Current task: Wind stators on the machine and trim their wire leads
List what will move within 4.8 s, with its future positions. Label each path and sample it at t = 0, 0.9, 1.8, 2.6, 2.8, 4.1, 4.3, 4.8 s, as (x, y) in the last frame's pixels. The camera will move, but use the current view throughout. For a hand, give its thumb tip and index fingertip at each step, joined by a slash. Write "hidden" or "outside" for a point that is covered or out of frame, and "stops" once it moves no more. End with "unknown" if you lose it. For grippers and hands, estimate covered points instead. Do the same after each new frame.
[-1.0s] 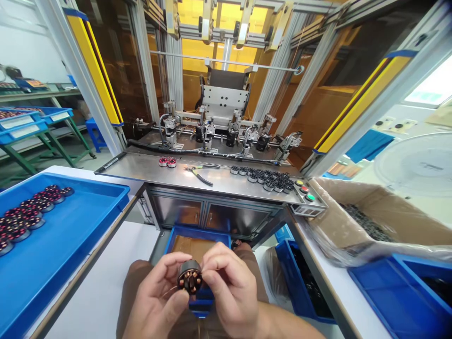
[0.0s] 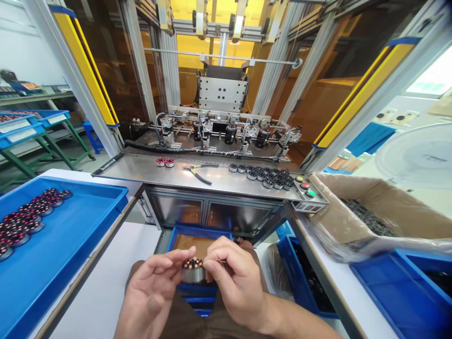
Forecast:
copper-wound stator: (194, 270) (193, 279) (196, 286) (179, 282) (175, 292) (178, 266) (177, 274) (183, 260)
left hand: (157, 289)/(170, 262) (165, 312)/(170, 264) (192, 289)/(202, 264) (153, 263)/(189, 270) (167, 275)/(194, 289) (168, 292)/(167, 264) (141, 274)/(171, 253) (179, 276)/(188, 249)
right hand: (209, 261)/(207, 275) (207, 270)/(204, 278) (212, 293)/(206, 276) (185, 285)/(181, 289) (182, 284)/(179, 287) (195, 255)/(197, 266) (189, 267)/(193, 274) (197, 256)/(199, 267)

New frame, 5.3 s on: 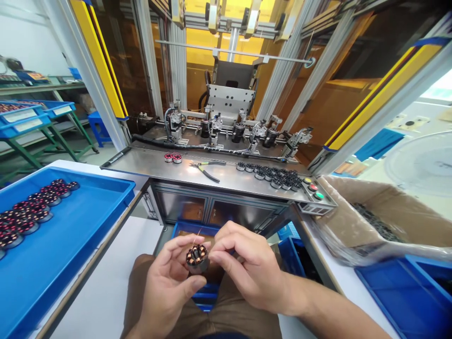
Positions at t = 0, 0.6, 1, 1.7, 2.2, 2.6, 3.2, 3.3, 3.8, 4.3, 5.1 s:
copper-wound stator: (197, 259) (194, 259) (201, 270) (216, 274) (222, 272) (217, 271) (216, 273) (217, 276) (222, 283) (204, 278) (149, 253)
left hand: (202, 276)/(189, 242) (197, 278)/(188, 255) (208, 291)/(200, 266) (186, 263)/(190, 265) (213, 289)/(206, 252) (218, 288)/(214, 258) (218, 287)/(215, 259) (217, 289)/(218, 264) (212, 291)/(221, 269) (198, 293)/(206, 271) (145, 255)/(144, 242)
right hand: (213, 251)/(212, 263) (205, 275)/(206, 287) (229, 261)/(197, 277) (228, 302)/(209, 265) (219, 285)/(225, 257) (232, 308)/(228, 275) (237, 275)/(242, 286) (239, 276)/(245, 286) (231, 281)/(231, 279) (216, 288)/(224, 292) (201, 177)/(203, 164)

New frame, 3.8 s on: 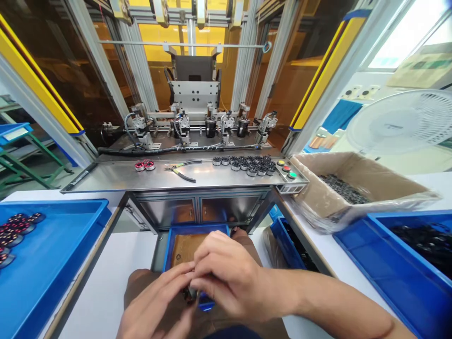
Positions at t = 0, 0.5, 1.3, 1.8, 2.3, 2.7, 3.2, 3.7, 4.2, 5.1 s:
copper-wound stator: (192, 290) (175, 290) (119, 276) (118, 281) (163, 269) (168, 279) (168, 281) (165, 281) (169, 284) (174, 289)
green and black cutting pliers: (181, 171) (181, 171) (177, 170) (185, 166) (211, 302) (206, 305) (207, 307) (206, 306) (207, 302) (207, 301)
left hand: (188, 299)/(193, 275) (175, 305)/(177, 282) (113, 280)/(114, 265) (107, 281)/(111, 271) (166, 277)/(160, 255) (172, 286)/(166, 264) (172, 288)/(166, 266) (161, 283)/(160, 274) (169, 285)/(170, 276) (171, 294)/(174, 283)
right hand: (194, 289)/(198, 286) (183, 299)/(194, 299) (178, 180)/(179, 167) (185, 167)/(182, 171) (216, 334)/(196, 288) (217, 327)/(188, 284) (219, 326)/(190, 289) (215, 331)/(190, 287) (219, 323)/(187, 284) (219, 322)/(189, 282)

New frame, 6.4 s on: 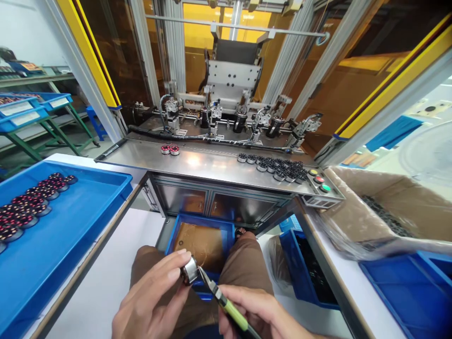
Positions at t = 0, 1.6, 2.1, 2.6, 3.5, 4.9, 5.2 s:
copper-wound stator: (189, 270) (173, 266) (161, 285) (55, 276) hidden hidden hidden
green and black cutting pliers: (230, 308) hidden hidden (238, 219) (203, 157) (208, 162) (208, 162)
red-wound stator: (165, 149) (165, 149) (165, 149) (165, 149) (165, 149) (166, 249) (212, 309)
left hand: (178, 283)/(178, 269) (172, 274)/(162, 254) (149, 298)/(154, 240) (61, 274)/(56, 240) (61, 198)/(29, 190) (162, 258)/(140, 233) (216, 328)/(191, 276)

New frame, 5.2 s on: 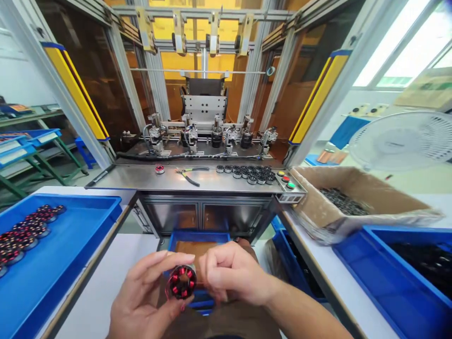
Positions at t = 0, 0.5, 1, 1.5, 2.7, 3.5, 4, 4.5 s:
red-wound stator: (182, 282) (181, 274) (184, 269) (186, 276) (186, 267) (184, 277) stops
left hand: (183, 292)/(163, 256) (184, 279)/(172, 253) (179, 283)/(173, 250) (194, 290)/(177, 246) (187, 290)/(188, 253) (188, 286)/(182, 262) stops
right hand: (213, 278)/(224, 286) (186, 320)/(183, 309) (207, 271)/(204, 277) (198, 286)/(209, 291) (200, 269)/(206, 276) (199, 263)/(202, 275) (194, 276)/(195, 269) (197, 259)/(202, 270)

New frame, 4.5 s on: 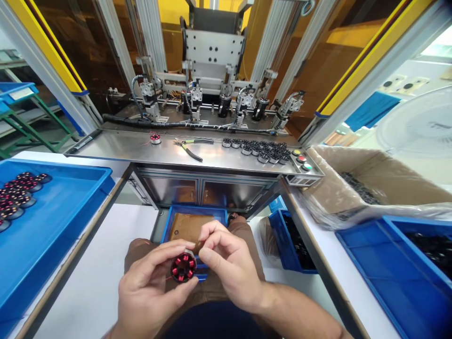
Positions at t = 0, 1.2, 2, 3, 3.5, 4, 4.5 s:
red-wound stator: (184, 267) (178, 271) (176, 278) (190, 275) (185, 272) (190, 261) (196, 263)
left hand: (190, 276)/(184, 253) (185, 276)/(181, 251) (185, 277)/(182, 255) (195, 297)/(197, 254) (197, 283)/(178, 258) (179, 271)/(191, 253) (177, 291)/(175, 294)
right hand: (200, 252)/(205, 261) (201, 276)/(202, 279) (204, 298)/(194, 300) (208, 295)/(203, 290) (210, 273)/(201, 278) (210, 263)/(204, 267) (213, 257)/(211, 266)

